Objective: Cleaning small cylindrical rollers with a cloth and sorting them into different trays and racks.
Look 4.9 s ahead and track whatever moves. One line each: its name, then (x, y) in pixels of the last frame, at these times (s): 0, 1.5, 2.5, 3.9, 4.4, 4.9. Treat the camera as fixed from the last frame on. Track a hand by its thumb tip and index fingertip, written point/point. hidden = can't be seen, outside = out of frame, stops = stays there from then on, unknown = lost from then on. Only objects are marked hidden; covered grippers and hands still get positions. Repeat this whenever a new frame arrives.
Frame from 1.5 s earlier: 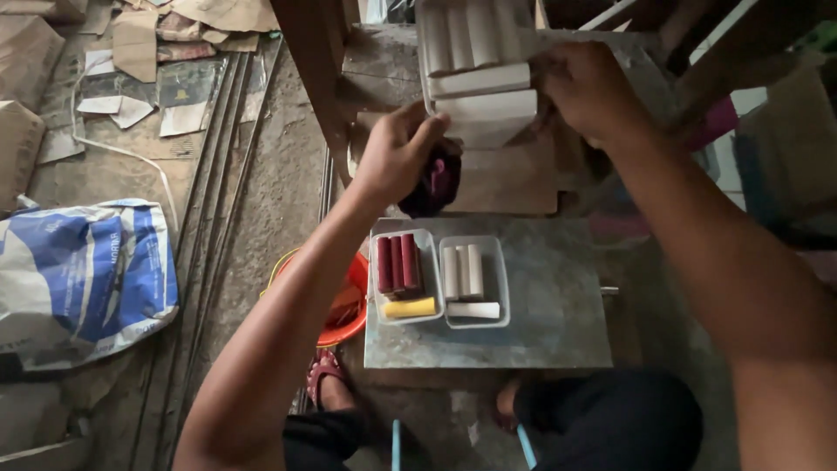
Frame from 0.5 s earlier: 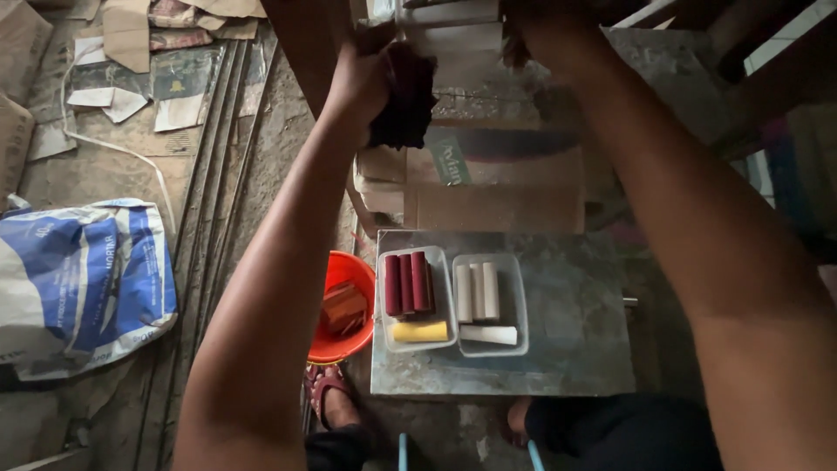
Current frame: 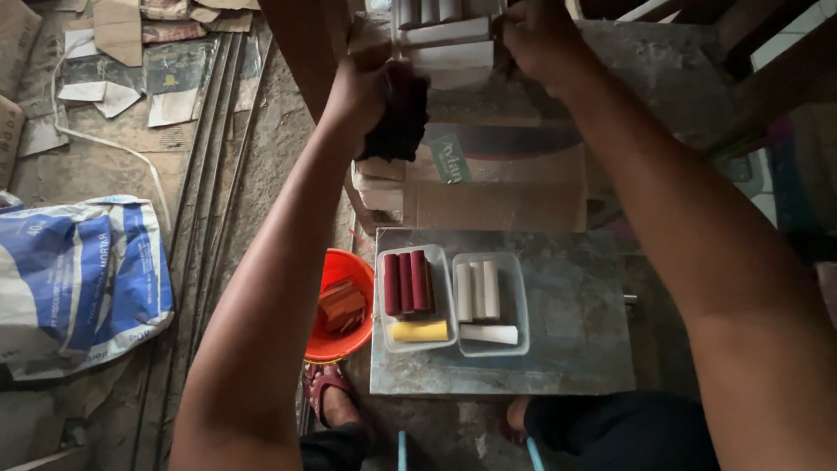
clear plastic tray of white rollers: (446, 29) (447, 28) (459, 0) outside (532, 22) (519, 54)
dark maroon cloth: (396, 115) (401, 125) (409, 96) (485, 94) (461, 111) (455, 111)
left hand: (404, 66)/(407, 47) (399, 76)/(389, 90) (398, 53)/(402, 64) (477, 47)/(495, 52) (442, 70)/(454, 84) (440, 60)/(453, 77)
right hand: (503, 27)/(493, 48) (506, 34)/(494, 56) (519, 8)/(511, 32) outside/(612, 33) unknown

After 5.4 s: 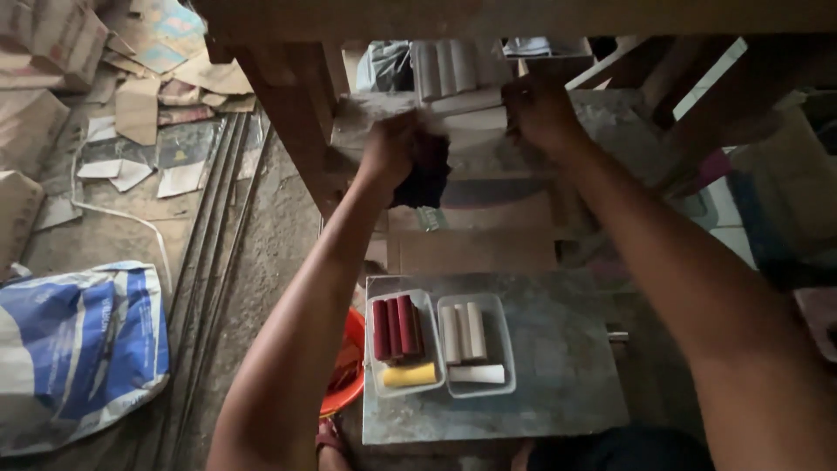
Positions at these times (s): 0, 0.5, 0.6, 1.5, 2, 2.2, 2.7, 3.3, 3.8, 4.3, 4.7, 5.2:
clear plastic tray of white rollers: (460, 89) (459, 91) (460, 92) (461, 95) (464, 103) (463, 103) (461, 107) (444, 109) (428, 109) (411, 106) stops
dark maroon cloth: (424, 170) (423, 172) (423, 174) (422, 179) (425, 178) (426, 180) (402, 269) (343, 441) (356, 438) stops
left hand: (414, 132)/(422, 141) (425, 119)/(441, 142) (422, 124)/(434, 131) (416, 131)/(424, 127) (416, 136)/(426, 125) (425, 134)/(431, 125) (407, 213)/(413, 200) (348, 392)/(359, 379) (368, 388)/(373, 386) stops
right hand: (507, 95)/(507, 114) (505, 94)/(501, 102) (506, 94)/(501, 101) (507, 102)/(498, 109) (507, 107)/(498, 115) (507, 104)/(498, 115) (510, 106)/(508, 101) (496, 116)/(484, 106) (481, 111)/(471, 102) (464, 109)/(454, 101) stops

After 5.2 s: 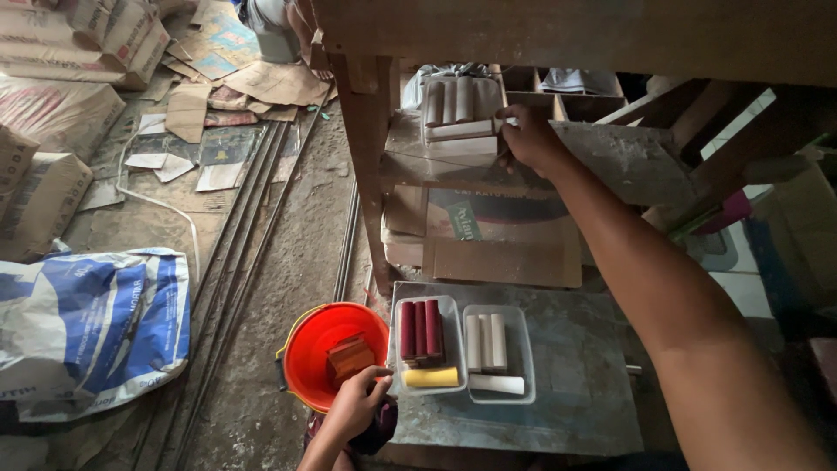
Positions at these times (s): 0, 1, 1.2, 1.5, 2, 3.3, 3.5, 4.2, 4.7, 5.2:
clear plastic tray of white rollers: (463, 116) (458, 117) (457, 115) (457, 114) (458, 115) (456, 107) (457, 103) (493, 113) (546, 225) (590, 324)
dark maroon cloth: (375, 425) (377, 425) (376, 424) (377, 424) (377, 425) (432, 166) (433, 166) (459, 181) (509, 310) (559, 413)
left hand: (390, 378)/(395, 376) (392, 378)/(396, 376) (390, 379)/(396, 376) (391, 379)/(395, 375) (389, 379)/(394, 375) (418, 134)/(413, 133) (420, 134)/(413, 133) (453, 129)/(445, 141) (506, 258)/(491, 265) (550, 364)/(539, 367)
right hand: (507, 125)/(498, 116) (500, 124)/(495, 116) (499, 123)/(494, 113) (499, 121)/(493, 114) (529, 146)/(515, 148) (497, 128)/(491, 139) (495, 125)/(495, 131) (539, 115)/(529, 125) (594, 245)/(592, 228) (632, 352)/(628, 334)

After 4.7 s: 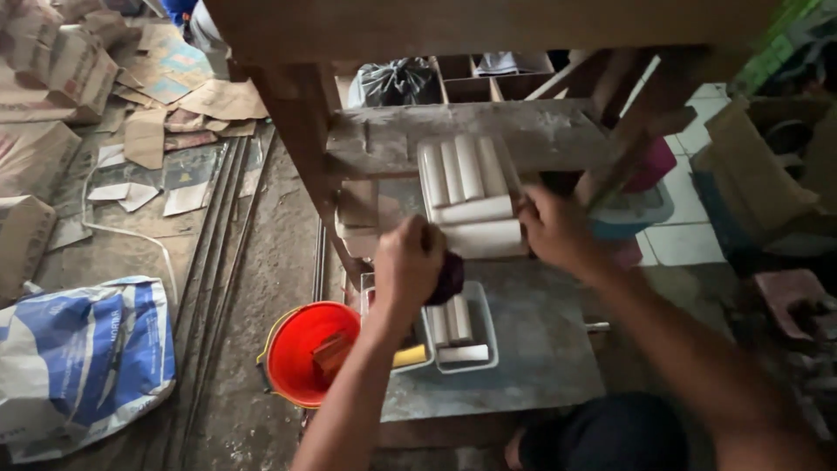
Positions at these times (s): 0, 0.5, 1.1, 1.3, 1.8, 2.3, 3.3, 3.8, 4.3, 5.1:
clear plastic tray of white rollers: (471, 196) (527, 282) (533, 323) (528, 326) (524, 323) (529, 326) stops
dark maroon cloth: (446, 277) (510, 366) (524, 399) (522, 401) (520, 398) (520, 404) outside outside outside outside
left hand: (436, 230)/(426, 239) (497, 323)/(489, 328) (510, 359)/(501, 366) (509, 361)/(501, 370) (507, 360)/(500, 366) (509, 365)/(503, 370) (488, 451)/(484, 437) (463, 442)/(460, 426) (391, 444)/(397, 423) (328, 359)/(327, 359)
right hand: (523, 209)/(521, 195) (573, 303)/(569, 288) (571, 339)/(568, 329) (564, 344)/(561, 331) (560, 346)/(557, 327) (568, 343)/(566, 333) unknown

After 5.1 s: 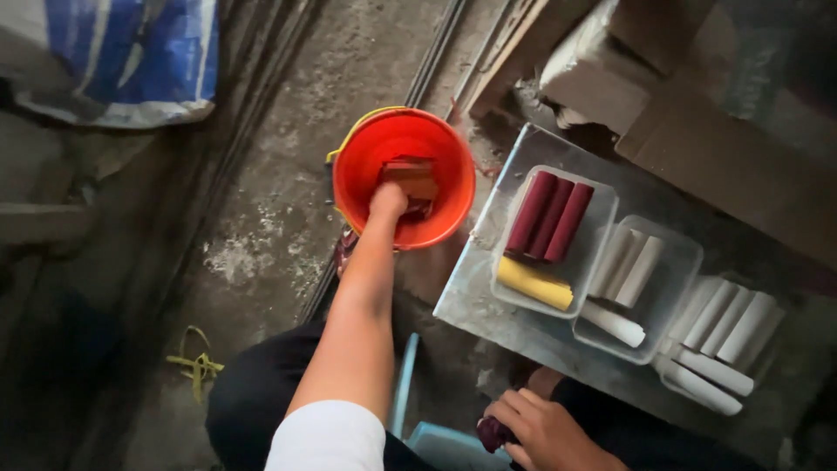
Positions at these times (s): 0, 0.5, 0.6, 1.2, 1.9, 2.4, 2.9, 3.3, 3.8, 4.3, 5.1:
dark maroon cloth: (494, 433) (493, 438) (492, 441) (495, 431) (503, 430) (507, 425) (540, 434) (541, 427) (548, 446) (582, 439) (605, 446)
stack of yellow rollers: hidden hidden hidden hidden (411, 176) (403, 175) (477, 322) (540, 327) (551, 334) (539, 352) (539, 352)
yellow roller: hidden hidden hidden hidden hidden hidden hidden hidden hidden (561, 356) (621, 432)
left hand: (412, 183)/(408, 180) (396, 182)/(389, 182) (399, 180)/(390, 184) (402, 188)/(398, 182) (391, 173)/(388, 166) (379, 181)/(377, 177) (452, 305)/(451, 296) (520, 314)/(510, 305) (525, 324)/(525, 305) (538, 361)/(530, 359) (639, 440)/(653, 404)
right hand: (507, 450)/(488, 417) (509, 456)/(487, 422) (511, 456)/(489, 425) (509, 454)/(494, 420) (514, 452)/(503, 420) (516, 441)/(511, 416) (542, 443)/(539, 408) (545, 438)/(543, 401) (552, 458)/(551, 416) (577, 447)/(584, 409) (592, 434)/(601, 417)

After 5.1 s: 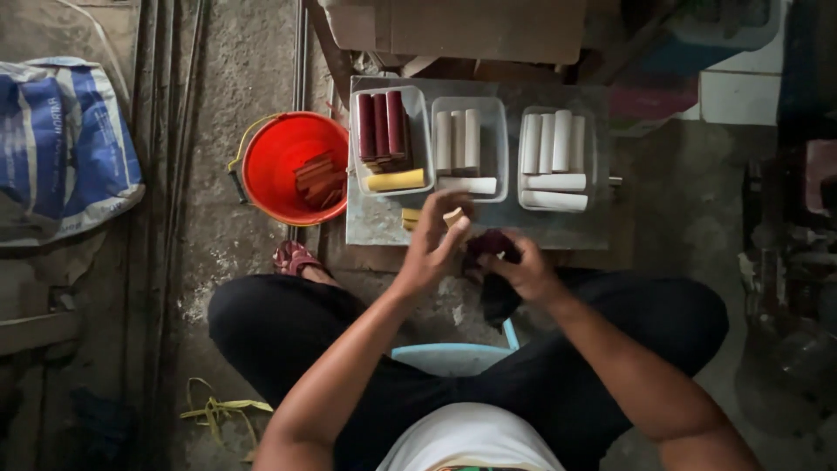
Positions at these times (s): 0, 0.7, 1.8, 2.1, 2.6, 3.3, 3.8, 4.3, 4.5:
dark maroon cloth: (492, 262) (466, 251) (451, 273) (465, 253) (447, 274) (443, 282) (436, 275) (451, 258) (435, 282)
yellow roller: (454, 218) (458, 250) (438, 230) (454, 270) (439, 234) (428, 227) (424, 225) (426, 240) (423, 230)
left hand: (464, 215)/(465, 190) (425, 205)/(466, 191) (395, 208)/(445, 185) (414, 210)/(474, 203) (384, 213)/(450, 190) (378, 200)/(442, 184) (373, 200)/(440, 176) (399, 203)/(441, 183) (380, 195)/(438, 179)
right hand: (479, 258)/(479, 242) (463, 247)/(460, 226) (445, 276)/(441, 246) (463, 244)/(451, 223) (437, 272)/(427, 256) (427, 284)/(434, 264) (430, 274)/(435, 257) (437, 263)/(444, 242) (428, 287)/(428, 265)

